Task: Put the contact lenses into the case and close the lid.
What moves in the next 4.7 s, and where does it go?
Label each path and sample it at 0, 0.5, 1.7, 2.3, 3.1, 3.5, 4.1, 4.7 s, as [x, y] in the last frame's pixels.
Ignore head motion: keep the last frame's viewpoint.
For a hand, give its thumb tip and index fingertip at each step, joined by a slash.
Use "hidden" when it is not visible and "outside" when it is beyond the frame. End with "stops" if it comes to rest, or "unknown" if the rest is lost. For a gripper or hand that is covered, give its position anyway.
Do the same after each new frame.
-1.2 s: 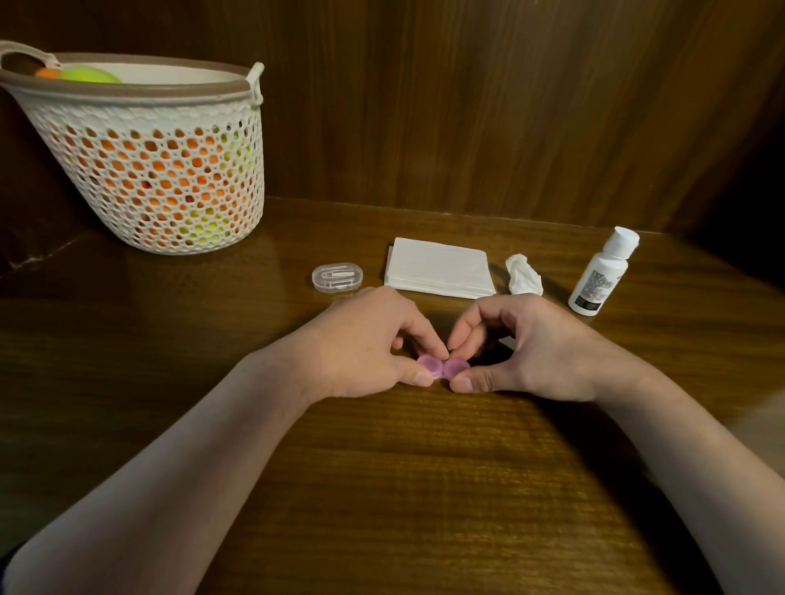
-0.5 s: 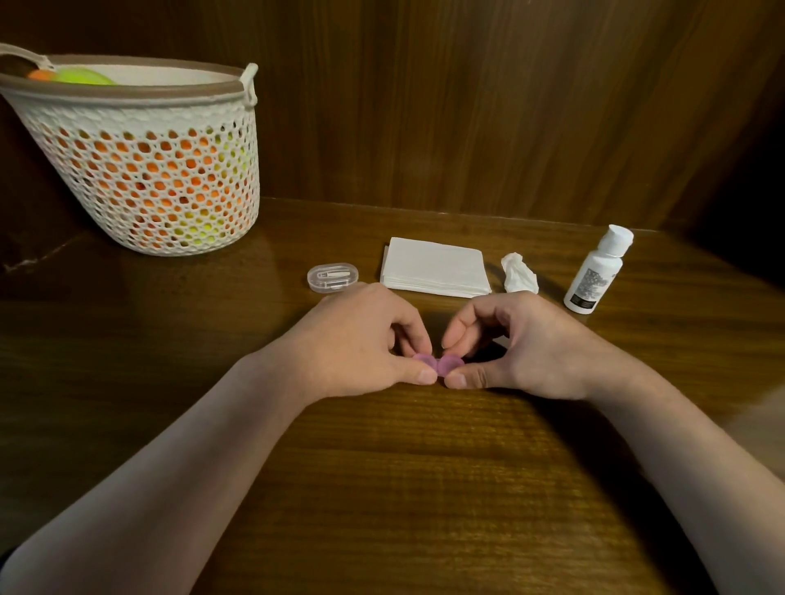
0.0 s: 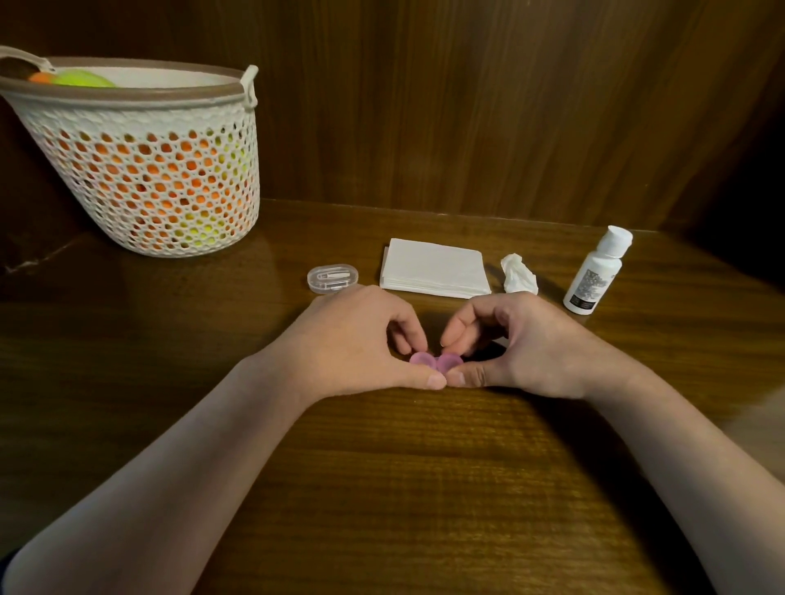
pink contact lens case: [435, 363] [435, 363] [434, 365] [398, 368] stops
clear plastic hinged box: [332, 278] [332, 278] [332, 278] [332, 278] [417, 308] [423, 308] [416, 302] [443, 313]
left hand: [445, 378]/[427, 352] [437, 374]/[443, 351] [433, 374]/[439, 359] [350, 280]/[339, 241] [419, 324]/[432, 285] [416, 330]/[427, 277] [414, 319]/[427, 292] [432, 341]/[438, 271]
right hand: [447, 383]/[443, 344] [448, 379]/[445, 347] [445, 379]/[439, 346] [409, 380]/[407, 354] [431, 324]/[421, 296] [429, 325]/[423, 295] [446, 308]/[418, 294] [468, 266]/[460, 266]

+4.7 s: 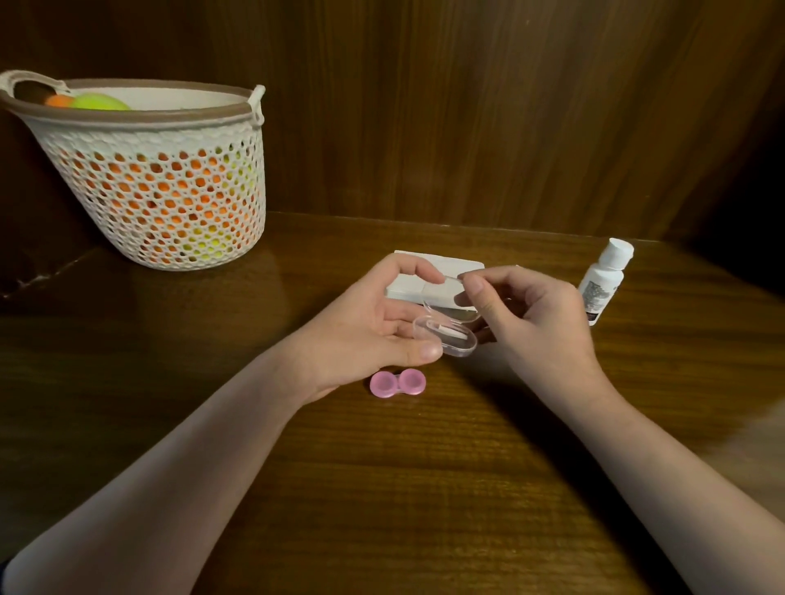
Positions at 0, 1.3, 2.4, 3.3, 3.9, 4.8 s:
pink contact lens case: [397, 383] [411, 347] [419, 323] [430, 317] [434, 314] [437, 309]
clear plastic hinged box: [446, 328] [397, 306] [423, 307] [431, 310] [435, 311] [438, 307]
left hand: [436, 354]/[442, 285] [395, 338]/[394, 278] [419, 343]/[421, 283] [430, 331]/[429, 287] [425, 325]/[428, 300] [432, 323]/[430, 294]
right hand: [470, 280]/[464, 280] [425, 358]/[422, 342] [438, 325]/[433, 315] [435, 339]/[440, 291] [439, 331]/[446, 304] [452, 313]/[445, 292]

